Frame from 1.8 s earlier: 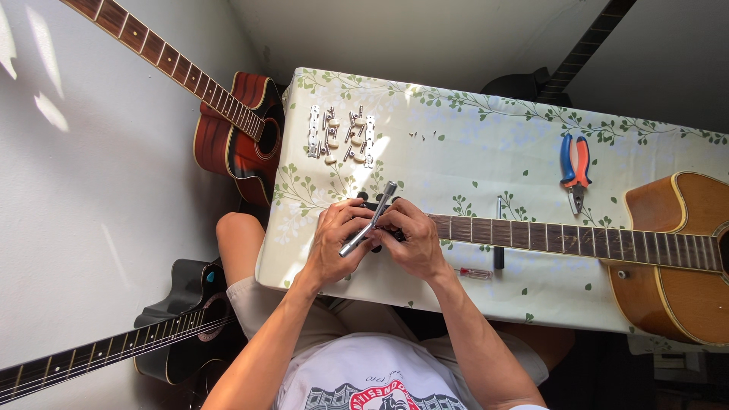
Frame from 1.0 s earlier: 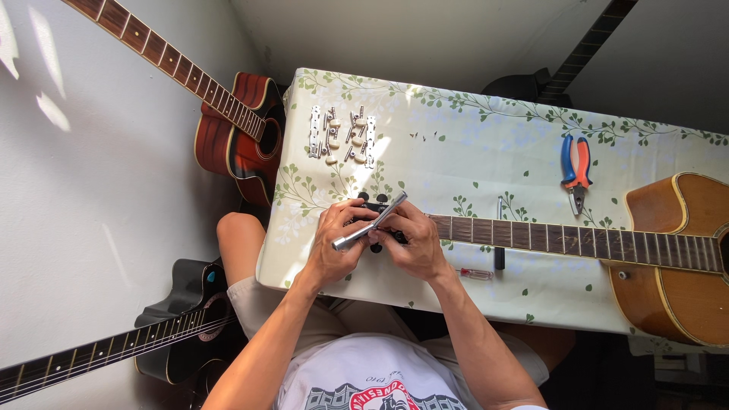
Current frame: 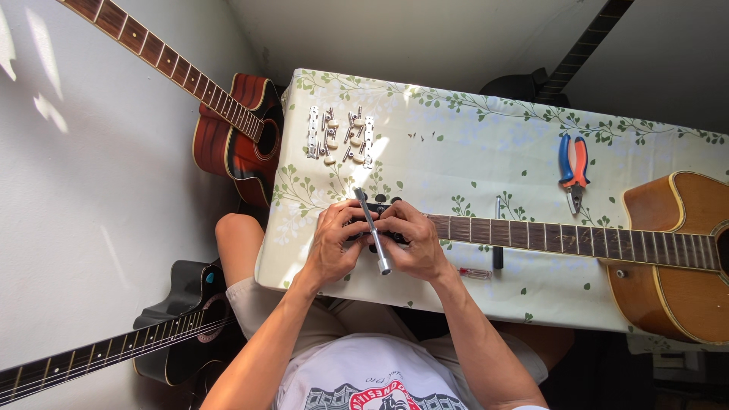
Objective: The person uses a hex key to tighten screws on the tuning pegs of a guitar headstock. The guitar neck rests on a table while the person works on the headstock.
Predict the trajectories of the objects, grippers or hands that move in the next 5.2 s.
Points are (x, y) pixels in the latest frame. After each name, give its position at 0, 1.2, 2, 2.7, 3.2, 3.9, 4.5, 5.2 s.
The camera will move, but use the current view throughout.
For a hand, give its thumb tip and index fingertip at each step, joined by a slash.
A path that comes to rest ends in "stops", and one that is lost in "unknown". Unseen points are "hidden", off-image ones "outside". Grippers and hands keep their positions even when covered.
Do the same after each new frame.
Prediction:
left hand: (375, 239)/(379, 232) (372, 235)/(377, 229) (370, 235)/(371, 241) (360, 234)/(362, 243) (364, 236)/(369, 232) (369, 242)/(370, 231) (371, 238)/(372, 238) (368, 235)/(375, 236)
right hand: (374, 236)/(372, 231) (370, 227)/(361, 224) (372, 233)/(360, 233) (361, 233)/(372, 236) (359, 224)/(370, 223) (370, 232)/(363, 242) (386, 238)/(363, 245) (380, 241)/(361, 244)

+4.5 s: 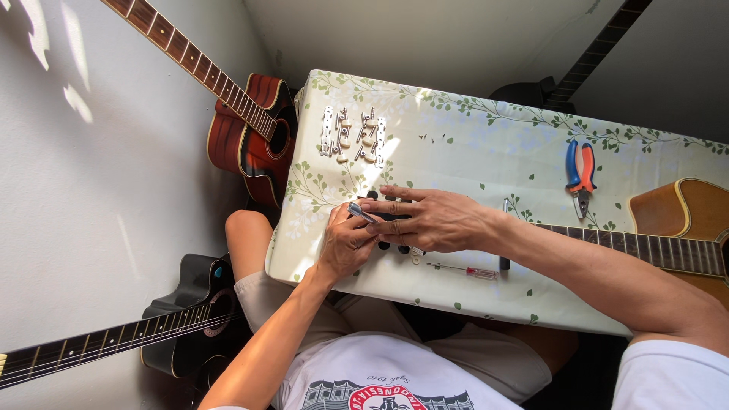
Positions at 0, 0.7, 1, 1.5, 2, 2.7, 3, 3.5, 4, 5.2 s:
left hand: (383, 234)/(384, 233) (380, 231)/(387, 232) (381, 230)/(384, 233) (379, 230)/(378, 239) (376, 230)/(377, 239) (381, 231)/(380, 235) (383, 230)/(382, 234) (382, 228)/(383, 234) (379, 228)/(380, 234) (359, 235)/(365, 221)
right hand: (400, 232)/(377, 238) (394, 235)/(375, 237) (397, 223)/(377, 225) (388, 228)/(369, 229) (381, 227)/(372, 228) (384, 224)/(369, 224) (379, 224)/(368, 223) (377, 219)/(368, 220) (377, 222)/(365, 225) (369, 228)/(364, 221)

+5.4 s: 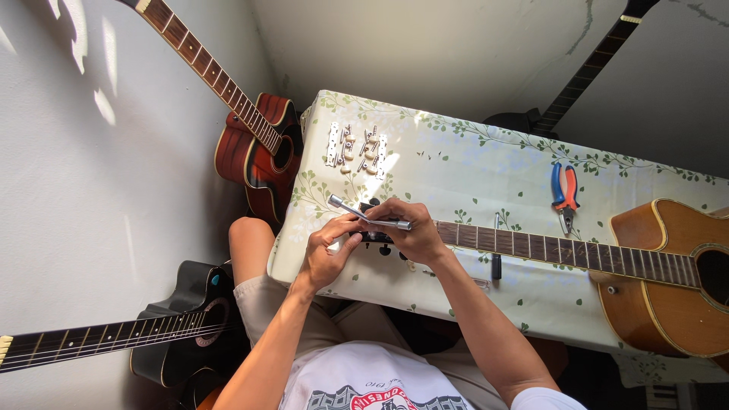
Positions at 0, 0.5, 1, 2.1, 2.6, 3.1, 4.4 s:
right hand: (370, 227)/(367, 221) (381, 209)/(378, 215) (375, 204)/(374, 215) (365, 231)/(375, 229) (368, 231)/(373, 229) (365, 229)/(373, 228) (366, 225)/(367, 227)

